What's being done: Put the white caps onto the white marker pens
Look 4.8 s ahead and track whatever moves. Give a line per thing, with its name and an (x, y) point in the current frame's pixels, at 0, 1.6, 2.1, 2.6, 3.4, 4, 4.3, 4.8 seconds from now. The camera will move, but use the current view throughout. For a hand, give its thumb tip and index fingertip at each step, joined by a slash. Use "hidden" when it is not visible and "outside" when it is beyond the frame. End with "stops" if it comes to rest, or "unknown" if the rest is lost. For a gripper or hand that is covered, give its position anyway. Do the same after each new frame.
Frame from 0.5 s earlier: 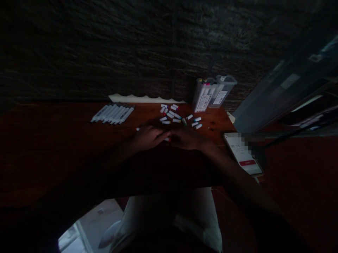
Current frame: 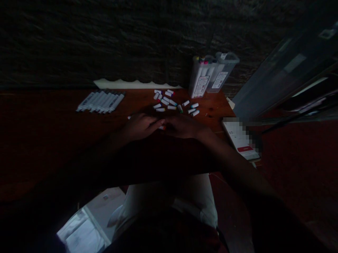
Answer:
white marker pen with red tip: (147, 123) (150, 122) hidden hidden (141, 111) (147, 105) (130, 94) (131, 107)
white cap with red end: (162, 127) (164, 127) (165, 127) (161, 121) (154, 113) (153, 105) (133, 84) (135, 83)
left hand: (162, 122)/(159, 127) (163, 122)/(160, 125) (159, 121)/(153, 122) unknown
right hand: (164, 132)/(161, 129) (163, 134)/(163, 128) (163, 128)/(164, 124) (165, 128)/(162, 126) (163, 114)/(163, 119) (176, 102)/(173, 101) (175, 103)/(174, 102) (176, 102)/(176, 101)

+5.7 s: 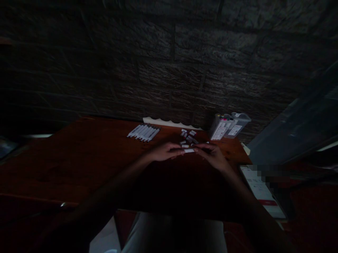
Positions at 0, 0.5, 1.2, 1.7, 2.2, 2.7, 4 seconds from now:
white marker pen with red tip: (182, 151) (180, 152) (178, 147) (178, 147) (190, 158) (190, 150) (233, 113)
white pen cap: hidden hidden (189, 150) (189, 148) (201, 161) (200, 152) hidden
left hand: (184, 153)/(183, 156) (184, 154)/(183, 156) (181, 151)/(182, 151) (182, 152)/(184, 148) (189, 162)/(188, 161) (189, 154)/(190, 151) (155, 134)/(154, 134)
right hand: (195, 150)/(192, 149) (193, 153)/(189, 154) (194, 153)/(189, 147) (194, 149)/(190, 150) (214, 137)/(193, 141) (209, 137)/(201, 144) (237, 113)/(237, 121)

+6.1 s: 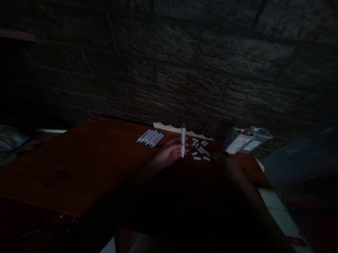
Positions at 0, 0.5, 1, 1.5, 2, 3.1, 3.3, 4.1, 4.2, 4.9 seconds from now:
white marker pen: (183, 141) (189, 146) (191, 157) (192, 160) (188, 149) (190, 153) stops
left hand: (183, 145)/(186, 138) (189, 151)/(191, 147) (192, 163)/(196, 155) (193, 166)/(199, 159) (191, 153)/(194, 148) (191, 150)/(195, 147) (191, 149)/(195, 145) (188, 148)/(194, 141) (187, 147)/(193, 139) (189, 150)/(195, 142)
right hand: (217, 160)/(211, 155) (219, 159)/(213, 155) (219, 159)/(212, 156) (219, 160)/(213, 156) (220, 154)/(219, 151) (221, 160)/(216, 157) (220, 160)/(215, 157) (220, 157)/(220, 155) stops

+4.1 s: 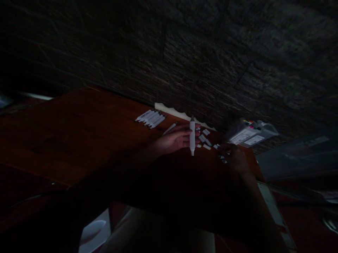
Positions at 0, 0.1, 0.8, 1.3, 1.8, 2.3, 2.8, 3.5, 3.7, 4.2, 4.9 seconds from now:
white marker pen: (192, 136) (191, 137) (193, 139) (189, 135) (193, 148) (194, 150) (190, 135) (189, 129) (190, 131) stops
left hand: (191, 133)/(199, 127) (190, 132)/(198, 125) (192, 136)/(200, 128) (190, 133)/(193, 127) (195, 151)/(198, 145) (195, 149)/(201, 142) (191, 132)/(193, 128) (187, 128)/(189, 120) (188, 129)/(190, 118) (187, 131)/(190, 118) (187, 132)/(189, 124)

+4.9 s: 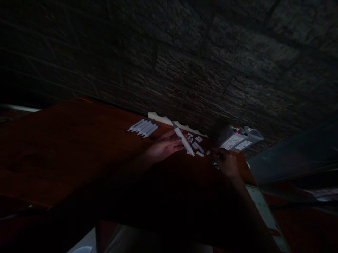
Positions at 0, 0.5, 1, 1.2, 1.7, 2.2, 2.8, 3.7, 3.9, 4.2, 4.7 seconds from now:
white marker pen: (184, 140) (177, 134) (169, 129) (171, 129) (178, 133) (182, 137) (203, 140) (211, 144) (202, 146) (199, 148) (197, 148)
white cap with pink end: hidden hidden hidden hidden hidden hidden hidden (191, 126) (184, 133) (186, 137) (188, 141)
left hand: (180, 140)/(181, 132) (174, 134)/(174, 127) (169, 127)/(166, 124) (169, 128)/(167, 124) (177, 135)/(175, 129) (181, 138)/(180, 133) (184, 147)/(185, 141) (193, 128)/(193, 125) (183, 131)/(181, 128) (184, 135)/(182, 132) (188, 142)/(187, 142)
right hand: (213, 151)/(211, 150) (213, 150)/(212, 146) (198, 140)/(195, 140) (199, 141)/(196, 142) (195, 155)/(192, 148) (196, 156)/(192, 150) (205, 148)/(198, 146) (214, 144)/(205, 146) (203, 148)/(197, 148) (199, 151)/(194, 151) (197, 153)/(193, 151)

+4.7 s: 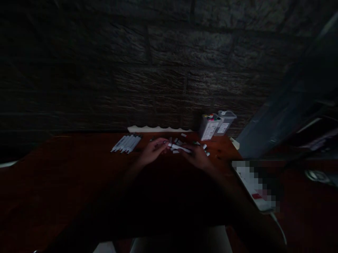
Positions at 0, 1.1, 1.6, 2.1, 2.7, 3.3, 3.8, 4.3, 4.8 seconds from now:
white marker pen: (179, 148) (183, 156) (184, 155) (178, 149) (186, 156) (187, 161) (184, 142) (226, 114) (214, 121)
white pen cap: hidden (194, 156) (195, 154) (189, 146) (197, 153) (197, 160) (197, 138) (234, 112) hidden
white cap with pink end: (169, 144) (173, 155) (173, 155) (166, 152) (175, 157) (176, 162) (171, 145) (218, 117) hidden
left hand: (169, 144)/(169, 145) (173, 149)/(172, 158) (177, 155)/(177, 158) (172, 150)/(173, 150) (177, 156)/(179, 156) (183, 161)/(181, 161) (172, 150)/(171, 142) (155, 144)/(154, 140) (156, 145)/(156, 140)
right hand: (180, 152)/(177, 150) (197, 136)/(185, 146) (197, 138)/(190, 141) (190, 141)/(190, 145) (196, 136)/(189, 148) (196, 135)/(197, 150) (201, 135)/(201, 142) (236, 104)/(238, 113) (216, 114)/(213, 119)

